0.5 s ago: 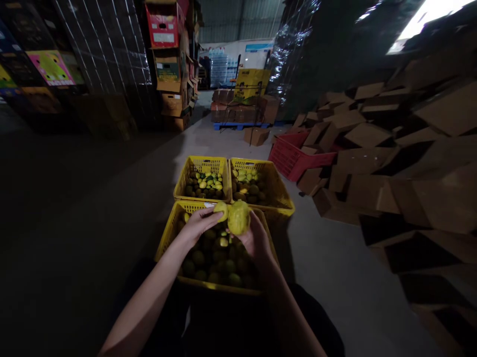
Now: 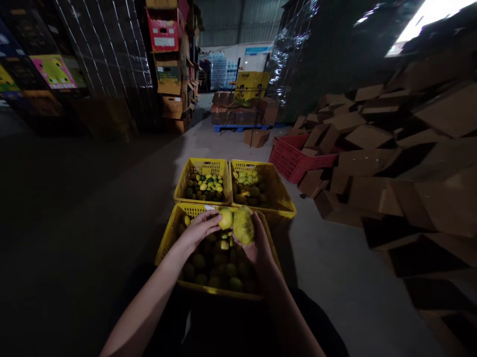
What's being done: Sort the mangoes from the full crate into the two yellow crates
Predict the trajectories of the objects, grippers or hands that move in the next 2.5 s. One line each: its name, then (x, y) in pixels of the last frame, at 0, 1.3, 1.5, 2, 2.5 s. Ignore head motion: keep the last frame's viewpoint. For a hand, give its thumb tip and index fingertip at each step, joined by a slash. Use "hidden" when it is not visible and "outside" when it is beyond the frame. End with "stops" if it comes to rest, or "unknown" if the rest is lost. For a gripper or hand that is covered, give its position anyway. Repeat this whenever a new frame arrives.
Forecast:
left hand: (224, 217)/(222, 213) (229, 231)/(226, 214) (229, 231)/(226, 213) (229, 230)/(226, 212) (224, 218)/(226, 212)

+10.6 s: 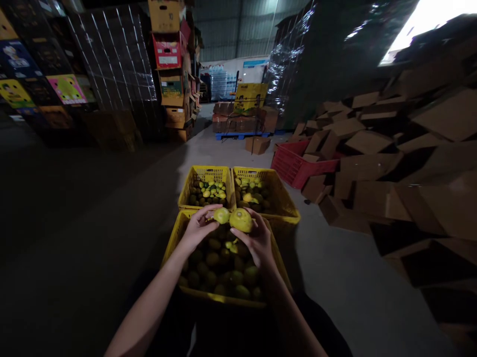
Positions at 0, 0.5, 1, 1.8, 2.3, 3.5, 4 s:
large long yellow mango: (241, 221) (238, 226) (234, 235) (238, 231) (234, 228) (223, 227) (221, 243)
small yellow-green mango: (221, 215) (219, 218) (218, 224) (221, 225) (217, 218) (206, 222) (203, 232)
left hand: (221, 224)/(222, 207) (217, 213)/(222, 212) (218, 212)/(221, 226) (223, 215)/(223, 227) (224, 219)/(219, 212) (201, 206)/(210, 210) (204, 212)/(203, 222)
right hand: (232, 229)/(244, 211) (232, 225)/(237, 216) (236, 222)/(229, 227) (242, 219)/(238, 221) (236, 219)/(234, 220) (233, 221)/(225, 218) (226, 227)/(218, 229)

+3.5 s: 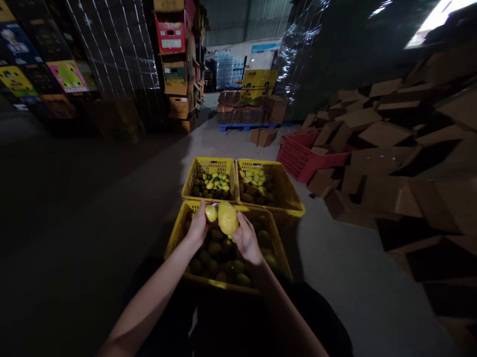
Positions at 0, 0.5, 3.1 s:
large long yellow mango: (227, 218) (226, 234) hidden
left hand: (206, 197)/(215, 202) (208, 203)/(208, 213) (207, 257)/(213, 252)
right hand: (238, 212)/(230, 210) (231, 218)/(222, 221) unknown

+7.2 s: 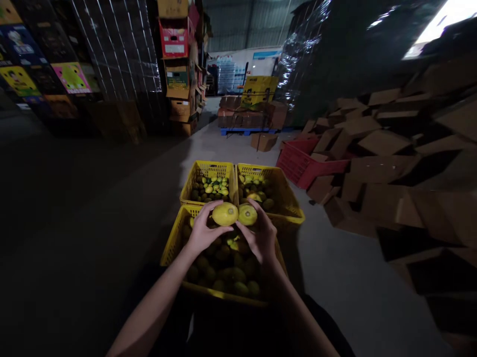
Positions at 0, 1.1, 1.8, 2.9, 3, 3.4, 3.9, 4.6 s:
medium greenish mango: (247, 214) (237, 219) (235, 217) (211, 207) (208, 206) (197, 208) (202, 214) (207, 214)
medium golden-yellow mango: (225, 214) hidden (216, 217) (214, 221) (215, 220) (231, 210) (221, 217) (222, 224)
right hand: (239, 220)/(248, 201) (243, 206)/(225, 223) (241, 206)/(224, 215) (205, 228)/(215, 208) (207, 226)/(216, 207) (220, 219)/(235, 199) (213, 227)/(221, 206) (219, 213)/(222, 212)

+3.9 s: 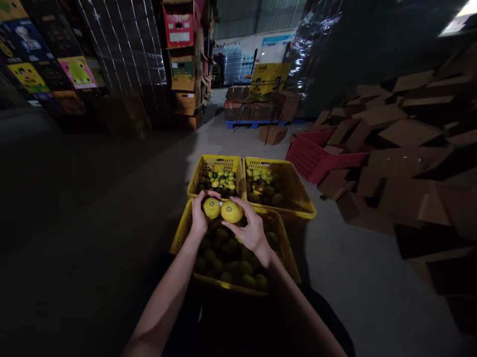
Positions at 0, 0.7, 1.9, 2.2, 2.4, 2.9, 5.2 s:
medium greenish mango: (212, 208) (215, 208) (220, 205) (218, 209) (214, 208) (216, 222) hidden
medium golden-yellow mango: (231, 211) (231, 218) (236, 214) (238, 213) (242, 214) (249, 223) hidden
left hand: (203, 191)/(217, 196) (208, 198)/(214, 197) (211, 201)/(215, 200) (212, 201)/(217, 200) (209, 199)/(218, 196) (218, 205)/(226, 212) (208, 259)/(207, 250)
right hand: (223, 221)/(230, 200) (228, 207)/(231, 206) (239, 205)/(230, 207) (241, 201)/(233, 204) (245, 199)/(235, 201) (254, 203)/(243, 208) (243, 238)/(243, 241)

